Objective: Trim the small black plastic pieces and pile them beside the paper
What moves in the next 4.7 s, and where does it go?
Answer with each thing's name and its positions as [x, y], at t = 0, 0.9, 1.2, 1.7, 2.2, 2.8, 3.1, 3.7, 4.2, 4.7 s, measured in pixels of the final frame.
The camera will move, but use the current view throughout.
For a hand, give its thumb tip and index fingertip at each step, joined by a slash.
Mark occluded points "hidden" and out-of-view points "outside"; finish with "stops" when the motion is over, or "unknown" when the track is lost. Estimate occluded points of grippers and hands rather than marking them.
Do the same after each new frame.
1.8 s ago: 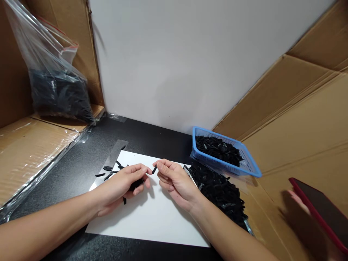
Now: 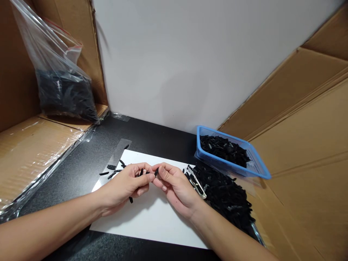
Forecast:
bunch of small black plastic pieces: [141, 174] [138, 176] [138, 179] [144, 174] [147, 175] [147, 178] [146, 176] [145, 174] [145, 170] [142, 174]
small black plastic piece: [157, 173] [149, 172] [151, 176] [155, 173] [171, 172] hidden hidden hidden hidden hidden
small black plastic piece: hidden hidden hidden [147, 167] [156, 168] [158, 171] [159, 173] [157, 167] [158, 167] [152, 175]
left hand: [158, 171]/[155, 180] [152, 168]/[149, 171] [153, 172]/[146, 173] [154, 170]/[154, 168] [159, 169]/[155, 174] [163, 174]/[157, 181] [163, 175]/[154, 181] [152, 180]/[155, 172] [156, 171]/[151, 174] [157, 178]/[151, 180]
right hand: [159, 165]/[152, 170] [153, 168]/[151, 169] [150, 174]/[149, 172] [158, 170]/[153, 170] [168, 159]/[164, 169] [154, 171]/[156, 175] [179, 149]/[176, 166] [161, 164]/[154, 165] [161, 164]/[155, 164] [151, 170]/[152, 172]

